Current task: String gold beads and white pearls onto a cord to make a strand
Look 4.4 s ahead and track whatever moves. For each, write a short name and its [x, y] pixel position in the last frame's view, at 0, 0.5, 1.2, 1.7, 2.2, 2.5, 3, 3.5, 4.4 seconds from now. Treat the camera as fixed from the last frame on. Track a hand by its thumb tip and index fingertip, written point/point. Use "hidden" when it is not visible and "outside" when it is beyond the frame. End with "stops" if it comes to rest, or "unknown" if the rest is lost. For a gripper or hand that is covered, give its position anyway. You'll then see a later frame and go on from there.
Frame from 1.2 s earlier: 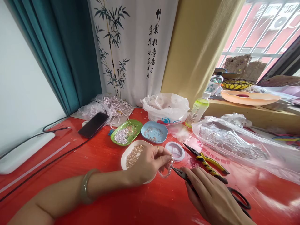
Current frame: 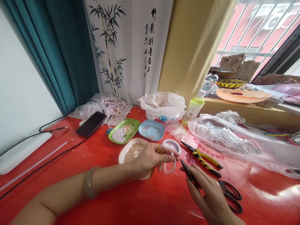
pearl and gold bead strand: [174, 166] [177, 176] [176, 189] [167, 187] [174, 169] [174, 161] [166, 169] [168, 170] [168, 174]
black-handled needle-nose pliers: [191, 176] [194, 183] [193, 187] [190, 187] [186, 192] [189, 190] stops
gold tweezers: [156, 162] [156, 165] [156, 174] [156, 176] [155, 181] [154, 176] [154, 177] [154, 179] [150, 174]
left hand: [180, 159]/[180, 158] [181, 166]/[176, 165] [179, 165]/[176, 171] [179, 166]/[177, 165] [178, 170]/[175, 170] [177, 163]/[175, 163] [178, 160]/[171, 158] [178, 161]/[174, 161] [178, 170]/[177, 174]
right hand: [189, 180]/[182, 168] [193, 189]/[186, 174] [199, 191]/[188, 181] [198, 190]/[187, 182] [195, 197]/[184, 189] [196, 194]/[185, 184] [188, 175]/[180, 168] [180, 163]/[176, 163] [187, 167]/[186, 171]

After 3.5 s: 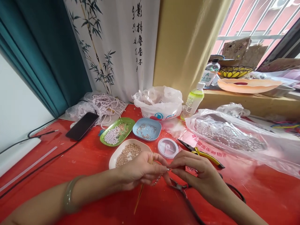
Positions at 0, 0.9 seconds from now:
gold tweezers: [142, 189] [138, 183]
left hand: [169, 167]/[166, 166] [169, 178]/[170, 181]
right hand: [173, 168]/[167, 170] [181, 172]/[179, 178]

